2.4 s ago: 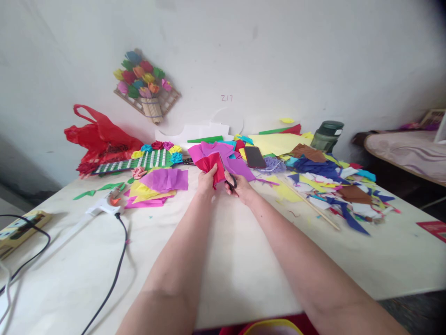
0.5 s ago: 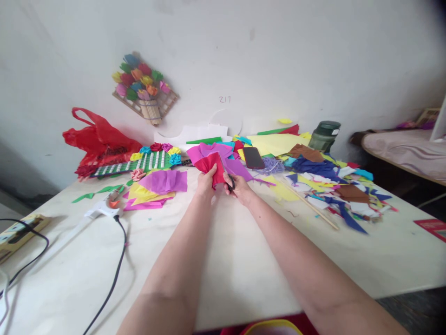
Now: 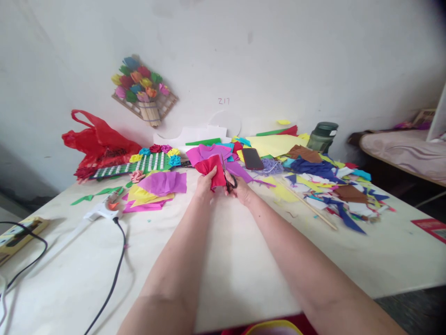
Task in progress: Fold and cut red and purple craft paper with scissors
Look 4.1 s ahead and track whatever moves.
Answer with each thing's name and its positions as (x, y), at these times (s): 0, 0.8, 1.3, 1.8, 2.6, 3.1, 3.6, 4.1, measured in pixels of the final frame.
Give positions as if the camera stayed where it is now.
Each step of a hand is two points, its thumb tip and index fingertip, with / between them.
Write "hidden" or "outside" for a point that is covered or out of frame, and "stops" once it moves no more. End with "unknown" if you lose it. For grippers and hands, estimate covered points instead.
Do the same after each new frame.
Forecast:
black-handled scissors: (227, 179) (225, 176) (225, 177) (225, 177) (225, 177) (237, 185) (241, 175) (247, 178)
red craft paper: (211, 168) (209, 168) (209, 168) (209, 167) (208, 168) (200, 173) (200, 177) (209, 182)
purple craft paper strip: (236, 170) (235, 170) (235, 169) (235, 169) (234, 169) (226, 172) (224, 177) (232, 180)
left hand: (218, 168)/(217, 169) (214, 167)/(214, 169) (215, 167)/(215, 168) (215, 167)/(213, 168) (213, 166)/(211, 167) (205, 171)/(203, 171) (202, 174)/(200, 175) (209, 178)/(207, 182)
right hand: (225, 172)/(223, 183) (224, 169)/(221, 180) (221, 171)/(221, 180) (220, 171)/(223, 180) (221, 171)/(222, 181) (231, 185)/(233, 194) (238, 178)/(244, 169) (249, 179)/(250, 175)

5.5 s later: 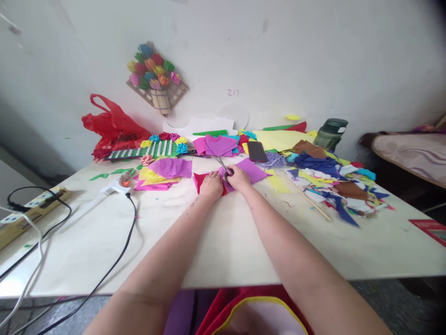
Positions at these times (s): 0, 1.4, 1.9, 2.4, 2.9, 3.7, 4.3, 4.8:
black-handled scissors: (224, 167) (237, 160) (243, 179) (245, 182) (242, 182) (236, 184) stops
left hand: (221, 179)/(221, 173) (226, 179)/(219, 172) (227, 182)/(217, 171) (229, 183)/(215, 168) unknown
right hand: (225, 176)/(226, 169) (231, 162)/(234, 161) (236, 176)/(240, 185) (237, 178)/(242, 189) (233, 178)/(240, 189) (225, 177)/(232, 187) (217, 183)/(229, 188) (218, 183)/(230, 184)

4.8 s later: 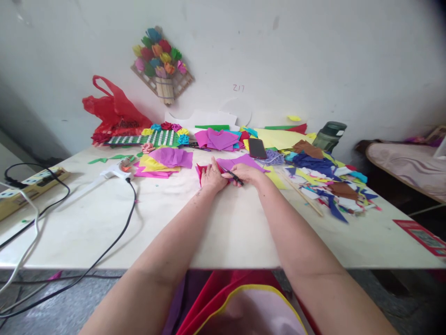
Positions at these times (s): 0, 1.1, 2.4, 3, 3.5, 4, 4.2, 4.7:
left hand: (226, 176)/(213, 157) (230, 177)/(219, 164) (229, 176)/(218, 162) (231, 177)/(222, 166) (231, 178)/(223, 169) (230, 178)/(222, 165) (230, 177)/(221, 163) unknown

